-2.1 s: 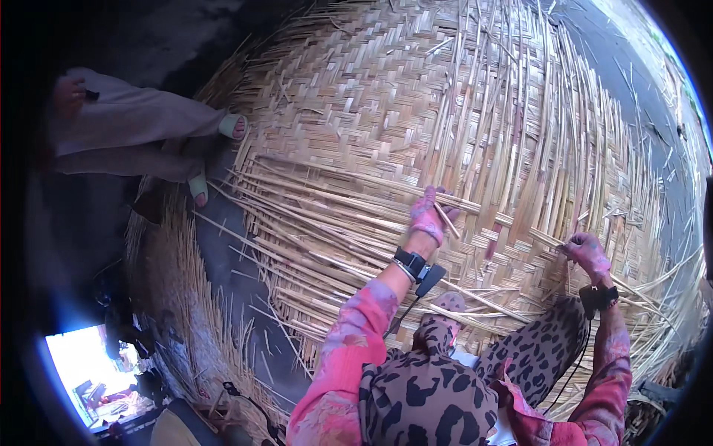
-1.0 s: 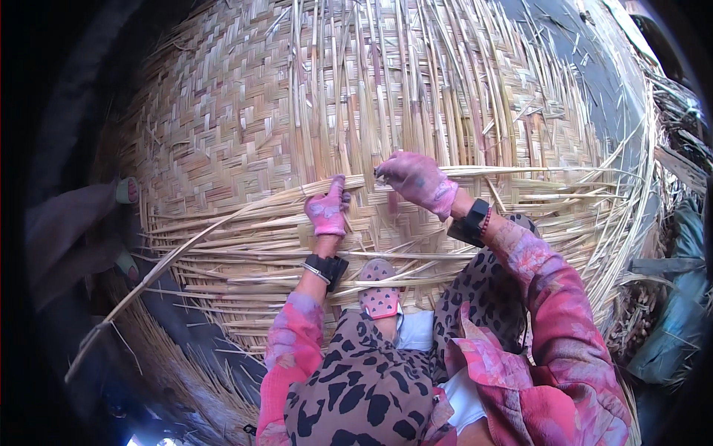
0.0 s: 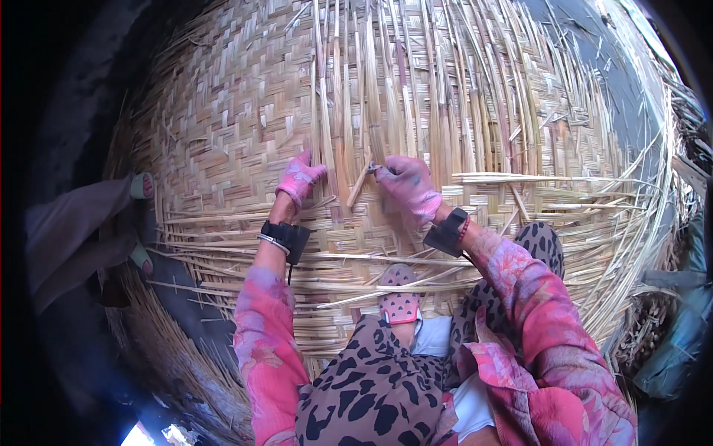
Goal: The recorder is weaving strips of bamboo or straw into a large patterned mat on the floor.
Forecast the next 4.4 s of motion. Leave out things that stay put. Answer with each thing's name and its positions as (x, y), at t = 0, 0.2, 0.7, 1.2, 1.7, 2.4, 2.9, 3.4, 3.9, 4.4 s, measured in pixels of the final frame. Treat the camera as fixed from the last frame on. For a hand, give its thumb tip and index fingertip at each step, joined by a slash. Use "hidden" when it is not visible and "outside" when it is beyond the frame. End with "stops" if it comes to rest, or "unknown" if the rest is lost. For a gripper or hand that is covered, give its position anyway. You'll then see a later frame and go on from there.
long pale reed strip: (365, 171) (377, 145) hidden hidden hidden (334, 173) (345, 180) (342, 181) (346, 178) (421, 178)
left hand: (314, 166)/(308, 157) (322, 173)/(319, 164) (352, 161)/(352, 158) (354, 183)/(363, 168) (355, 167)/(355, 156) (286, 166)/(285, 152) (317, 179)/(318, 176) (322, 179)/(322, 178) (313, 177)/(312, 172) (354, 197)/(353, 173)
right hand: (368, 169)/(382, 175) (376, 168)/(387, 174) (382, 172)/(396, 178) (383, 173)/(397, 179) (371, 176)/(371, 174) (371, 182)/(368, 178) (372, 181)/(372, 172) (389, 180)/(378, 173) (391, 175)/(383, 174) (462, 176)/(463, 169)

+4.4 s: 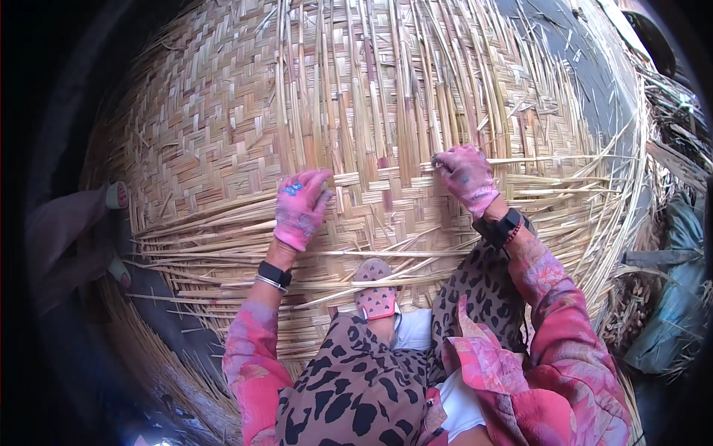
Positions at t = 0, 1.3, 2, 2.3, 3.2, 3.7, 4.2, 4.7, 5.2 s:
long pale reed strip: (388, 173) (470, 181) hidden hidden hidden hidden hidden (483, 174) (521, 179)
bunch of flat reed strips: hidden (409, 114) (392, 100) (397, 114) (408, 106) (455, 96) (450, 115) hidden hidden
left hand: (322, 196)/(319, 171) (448, 184)/(436, 176) (424, 169)/(418, 181) (428, 169)/(420, 183) (429, 161)/(421, 172) (440, 160)/(441, 157) (429, 170)/(431, 154) (417, 190)/(432, 171) (480, 181)/(470, 168)
right hand: (429, 168)/(430, 161) (493, 216)/(491, 208) (438, 133)/(438, 128) (442, 156)/(443, 151) (449, 141)/(447, 134) (478, 115)/(476, 83) (479, 179)/(480, 177) (511, 178)/(513, 176) (560, 187)/(563, 185)

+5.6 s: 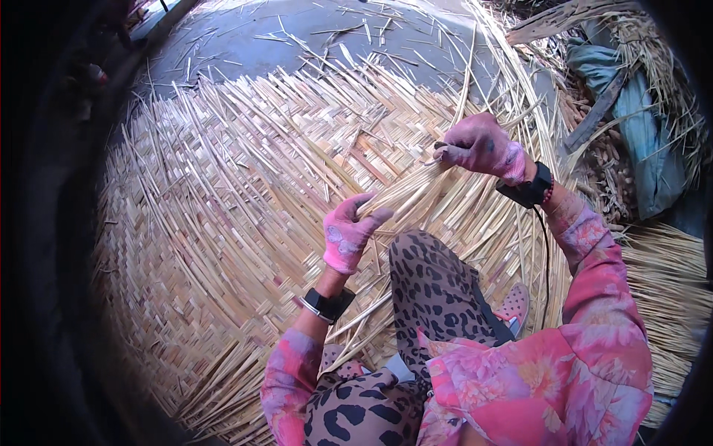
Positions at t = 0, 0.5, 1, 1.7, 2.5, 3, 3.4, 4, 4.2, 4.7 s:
long pale reed strip: (401, 187) (402, 187) (405, 189) (325, 177) (294, 220) (331, 188) (363, 199) (360, 217) (337, 234) (337, 234)
left hand: (381, 208)/(372, 194) (386, 211)/(374, 189) (354, 222)/(350, 219) (332, 224)/(325, 237) (318, 234)/(317, 250) (341, 220)/(336, 219) (340, 227)/(335, 228) (346, 259)/(342, 236) (353, 271)/(349, 250) (354, 272)/(349, 253)
right hand: (435, 156)/(445, 152) (438, 144)/(458, 138) (435, 149)/(451, 137) (338, 201)/(334, 197) (326, 204)/(328, 201) (373, 141)/(362, 136) (372, 195)/(364, 187) (373, 212)/(371, 206) (365, 194)/(365, 187) (345, 218)/(347, 211)

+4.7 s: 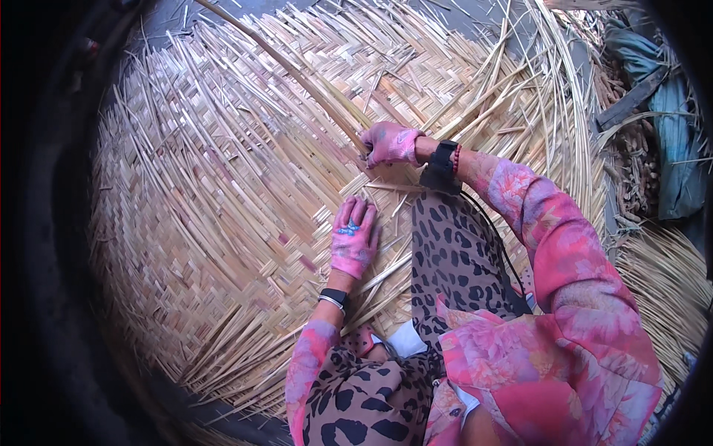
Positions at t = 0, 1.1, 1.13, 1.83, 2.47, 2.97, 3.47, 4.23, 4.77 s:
long pale reed strip: hidden hidden hidden hidden hidden hidden (577, 144) (342, 240) (283, 249)
long tan reed strip: hidden (549, 129) (549, 129) (575, 176) (629, 194) (670, 253) (670, 253) hidden hidden
left hand: (373, 227)/(370, 206) (346, 255)/(343, 238) (345, 258)/(342, 241) (353, 275)/(355, 265) (339, 273)/(339, 262) (337, 270)/(337, 260) (340, 276)/(341, 265) (215, 336)/(220, 313) (256, 267)/(259, 254)
right hand: (368, 165)/(370, 158) (540, 178)/(542, 177) (536, 187)/(539, 186) (546, 207)/(548, 208) (570, 178)/(565, 175) (544, 212)/(547, 213) (553, 179)/(550, 181) (405, 175)/(394, 176) (296, 240)/(297, 237)

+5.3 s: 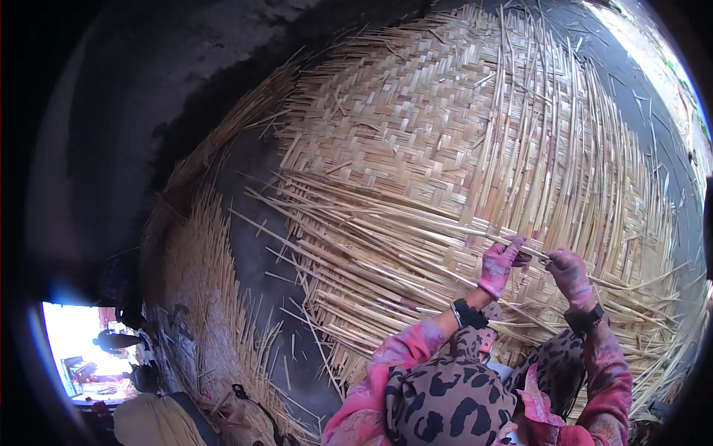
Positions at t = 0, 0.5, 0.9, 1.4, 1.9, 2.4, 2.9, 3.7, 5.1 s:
long pale reed strip: (535, 253) (514, 237) (506, 249) (495, 250) (493, 248) (503, 254) (525, 262) (628, 232) (609, 208)
bunch of flat reed strips: hidden hidden hidden hidden hidden hidden (526, 195) (547, 176) (586, 191)
left hand: (509, 239)/(515, 235) (491, 223)/(490, 221) (491, 240)/(492, 240) (481, 239)/(481, 238) (475, 241)/(475, 239) (484, 244)/(482, 247) (502, 240)/(503, 235) (540, 219)/(532, 213) (576, 239)/(574, 238)
right hand: (545, 263)/(545, 253) (537, 245)/(533, 240) (518, 253)/(514, 250) (505, 253)/(502, 251) (510, 247)/(506, 249) (514, 256)/(513, 251) (542, 273)/(538, 269) (619, 252)/(611, 250) (598, 235)/(593, 234)

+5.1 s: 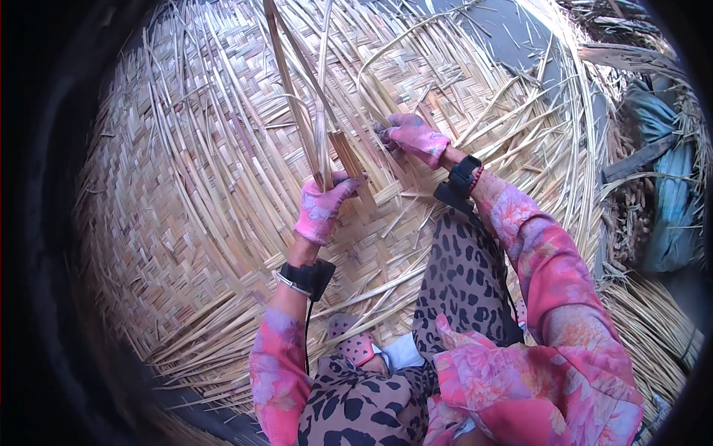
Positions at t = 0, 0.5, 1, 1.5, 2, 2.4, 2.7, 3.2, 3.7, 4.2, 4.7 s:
long pale reed strip: (368, 95) (373, 74) (352, 79) (348, 153) (309, 210) (305, 223) (299, 219) (303, 209) (301, 206) (299, 204) (296, 211)
bunch of flat reed strips: (306, 128) (302, 123) (286, 140) (298, 126) (292, 153) hidden hidden hidden hidden hidden hidden
left hand: (347, 182)/(346, 180) (351, 171)/(351, 155) (291, 162)/(313, 152) (315, 167)/(324, 157) (220, 262)/(224, 247) (234, 244)/(235, 237) (223, 258)/(225, 248) (231, 247)/(238, 238) (209, 262)/(218, 254) (217, 250)/(227, 241) (217, 252)/(225, 245)
right hand: (379, 135)/(374, 138) (390, 158)/(376, 150) (385, 153)/(370, 145) (376, 159)/(365, 159) (432, 157)/(432, 157) (412, 158)/(413, 155) (428, 144)/(432, 135) (451, 136)/(452, 131) (426, 133)/(423, 131) (424, 145)/(426, 143) (430, 100)/(426, 98)

